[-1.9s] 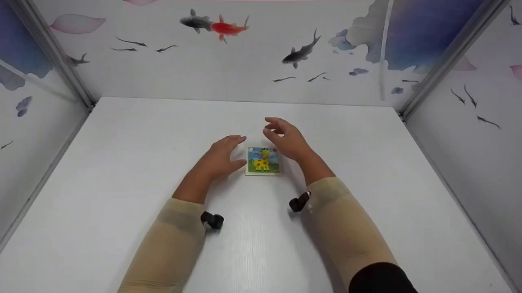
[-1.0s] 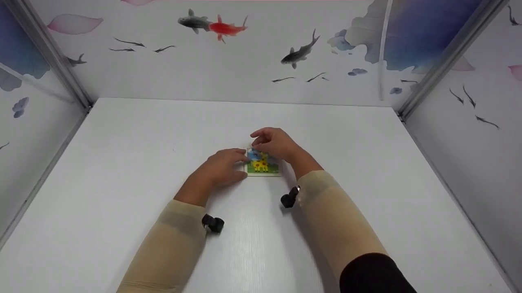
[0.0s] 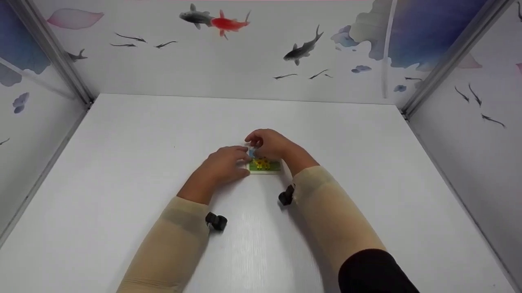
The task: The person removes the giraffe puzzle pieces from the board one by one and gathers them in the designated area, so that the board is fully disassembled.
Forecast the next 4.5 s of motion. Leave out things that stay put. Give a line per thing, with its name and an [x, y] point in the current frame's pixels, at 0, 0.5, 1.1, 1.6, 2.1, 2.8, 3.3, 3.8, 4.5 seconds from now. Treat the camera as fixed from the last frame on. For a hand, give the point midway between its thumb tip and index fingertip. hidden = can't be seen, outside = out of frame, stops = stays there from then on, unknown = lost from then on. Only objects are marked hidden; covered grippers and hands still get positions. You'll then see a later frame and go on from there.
blue and white sky corner puzzle piece: [253, 151] [253, 150] [263, 145] [290, 143] [293, 147] stops
right hand: [254, 150] [256, 145] [270, 136] [298, 133] [301, 139] [303, 137] [275, 138] [264, 152] [262, 158]

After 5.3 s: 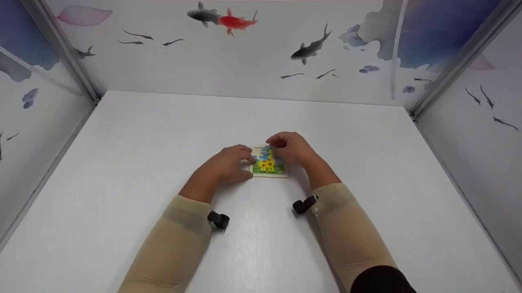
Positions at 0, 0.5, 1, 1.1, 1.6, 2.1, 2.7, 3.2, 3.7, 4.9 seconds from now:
giraffe head puzzle piece: [268, 151] [279, 140] [314, 138] [316, 138] [314, 146] stops
right hand: [274, 148] [287, 136] [321, 134] [323, 134] [322, 141] [315, 138] [283, 139] [279, 152] [278, 160] [282, 150]

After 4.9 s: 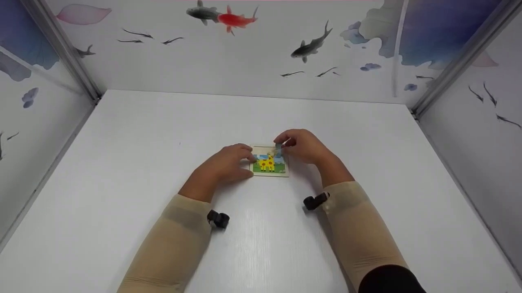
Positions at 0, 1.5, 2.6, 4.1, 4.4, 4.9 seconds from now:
blue corner puzzle piece with red dot: [279, 149] [333, 145] hidden [332, 147] stops
right hand: [282, 149] [341, 137] [312, 134] [262, 159] stops

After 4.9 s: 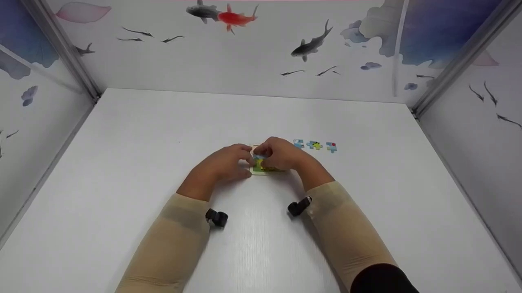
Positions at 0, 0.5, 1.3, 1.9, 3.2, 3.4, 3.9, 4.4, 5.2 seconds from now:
blue and green giraffe tail puzzle piece: [259, 160] [259, 158] [265, 153] [300, 151] [302, 158] stops
right hand: [262, 159] [263, 158] [271, 147] [307, 147] [308, 151] [304, 148] [276, 151] [273, 159] [270, 164]

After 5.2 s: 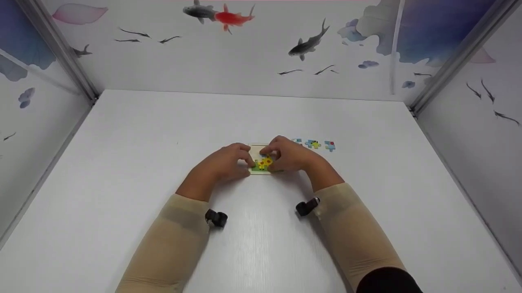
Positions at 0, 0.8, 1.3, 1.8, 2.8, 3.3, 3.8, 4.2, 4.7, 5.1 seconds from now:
yellow giraffe body puzzle piece: [266, 160] [266, 158] [268, 156] [299, 149] [316, 157] stops
right hand: [268, 164] [271, 157] [274, 149] [303, 139] [320, 149] [321, 147] [297, 144] [278, 150] [277, 161] [277, 162]

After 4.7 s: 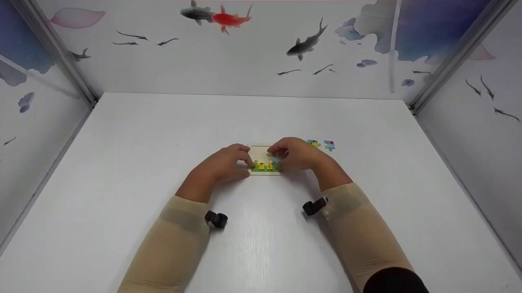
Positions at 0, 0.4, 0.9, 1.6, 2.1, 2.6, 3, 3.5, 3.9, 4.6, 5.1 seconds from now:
blue and green edge puzzle piece: [276, 160] [276, 160] [276, 161] [276, 160] [275, 161] [276, 161] [276, 160] [276, 159] [285, 153] [330, 155] [332, 160]
right hand: [277, 161] [276, 162] [276, 164] [278, 163] [277, 166] [278, 164] [276, 164] [282, 156] [291, 146] [334, 146] [336, 151]

